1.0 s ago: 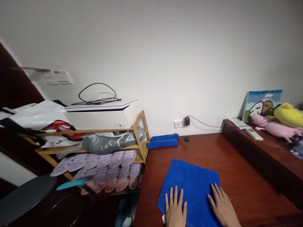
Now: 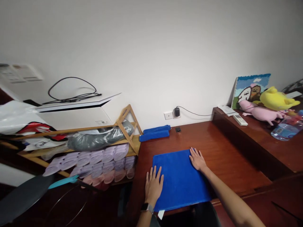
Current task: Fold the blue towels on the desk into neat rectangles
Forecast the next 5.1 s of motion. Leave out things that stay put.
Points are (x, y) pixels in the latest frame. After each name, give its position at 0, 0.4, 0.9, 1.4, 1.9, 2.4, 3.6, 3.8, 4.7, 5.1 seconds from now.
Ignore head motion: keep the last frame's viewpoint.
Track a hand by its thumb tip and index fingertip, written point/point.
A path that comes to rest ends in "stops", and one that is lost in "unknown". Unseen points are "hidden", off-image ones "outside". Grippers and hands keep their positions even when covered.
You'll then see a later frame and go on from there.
blue towel: (180, 179) (176, 180) (179, 177) (179, 176) (180, 175) (177, 176) (177, 177) (176, 173) (176, 177) (176, 177)
left hand: (161, 175)/(159, 167) (190, 157)/(189, 151) (160, 160)/(158, 153) (164, 157)/(163, 150) (176, 157)/(173, 151) (159, 162)/(157, 155) (159, 175)/(157, 165) (180, 179)/(179, 168) (158, 184)/(155, 173) (158, 185)/(155, 174)
right hand: (190, 156)/(190, 149) (190, 157)/(190, 150) (189, 154)/(189, 147) (189, 154)/(190, 147) (190, 155)/(190, 148) (191, 157)/(191, 149) (193, 167)/(194, 158) (195, 176)/(196, 166) (197, 179)/(198, 168) (198, 181)/(198, 169)

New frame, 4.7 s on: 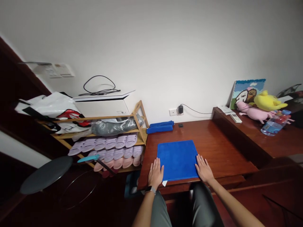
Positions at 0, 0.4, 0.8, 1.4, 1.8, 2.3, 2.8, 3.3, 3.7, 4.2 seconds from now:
left hand: (163, 165)/(160, 157) (162, 166)/(160, 158) (162, 167)/(160, 159) (163, 164)/(161, 155) (190, 146)/(188, 141) (161, 147)/(159, 142) (162, 148)/(160, 142) (187, 147)/(186, 142) (161, 149)/(160, 144) (171, 147)/(169, 141)
right hand: (195, 164)/(197, 156) (196, 165)/(196, 157) (191, 154)/(192, 147) (188, 146)/(190, 140) stops

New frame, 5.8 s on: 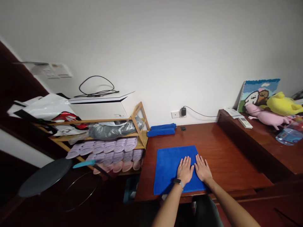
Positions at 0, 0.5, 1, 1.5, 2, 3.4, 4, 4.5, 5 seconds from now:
blue towel: (178, 170) (180, 170) (180, 170) (178, 170) (180, 171) (180, 173) (182, 181) outside (194, 165)
left hand: (192, 165)/(191, 157) (165, 166)/(162, 158) (165, 166)/(162, 158) (198, 173)/(197, 163) (165, 173)/(162, 164) (162, 199)/(162, 183) (153, 194)/(157, 190) (145, 192)/(146, 186) (154, 143)/(154, 142)

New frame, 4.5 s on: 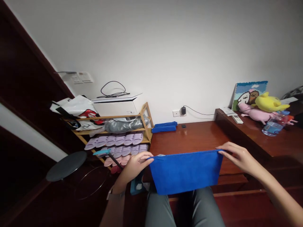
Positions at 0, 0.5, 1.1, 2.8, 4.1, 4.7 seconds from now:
blue towel: (186, 172) (186, 134) (189, 153) (202, 124) (203, 127) (203, 127)
blue towel: (164, 129) (164, 129) (164, 129) (164, 129) (162, 132) (180, 136)
left hand: (153, 159)/(153, 157) (158, 129)/(158, 129) (171, 171)/(174, 171) unknown
right hand: (221, 153)/(216, 150) (209, 123)/(208, 123) (213, 167)/(210, 166) (201, 132)/(202, 129) (171, 132)/(171, 132) (175, 126)/(174, 124)

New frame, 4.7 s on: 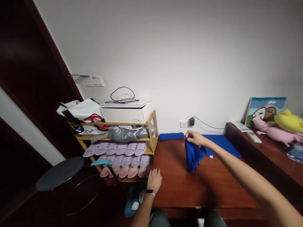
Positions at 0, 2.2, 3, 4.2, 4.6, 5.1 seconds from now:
blue towel: (194, 153) (196, 176) (208, 198) (198, 185) (197, 184) (196, 184)
left hand: (161, 174)/(163, 170) (130, 153)/(127, 155) (141, 162)/(135, 161) unknown
right hand: (187, 140)/(186, 138) (284, 150)/(270, 147) (302, 164)/(286, 158) (235, 164)/(232, 160) (228, 168)/(227, 163) (217, 164)/(216, 158)

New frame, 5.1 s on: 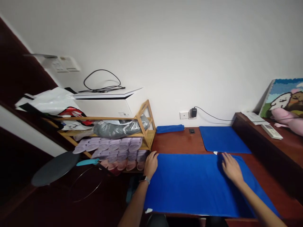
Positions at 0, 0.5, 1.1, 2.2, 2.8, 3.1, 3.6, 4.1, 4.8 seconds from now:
blue towel: (196, 184) (202, 183) (195, 180) (200, 182) (199, 181) (199, 180) (203, 179) (198, 178) (203, 181)
left hand: (155, 157)/(158, 152) (161, 161)/(160, 153) (160, 158)/(159, 151) (160, 158)/(158, 151) (160, 158)/(158, 151) (160, 158)/(158, 151) (163, 177)/(164, 167) (163, 178)/(162, 168) (164, 161)/(163, 153)
right hand: (221, 161)/(220, 154) (175, 161)/(175, 153) (230, 158)/(231, 152) (186, 160)/(186, 152) (236, 162)/(237, 155) (235, 162)/(235, 156) (168, 178)/(169, 166) (245, 189)/(244, 178) (202, 162)/(201, 155)

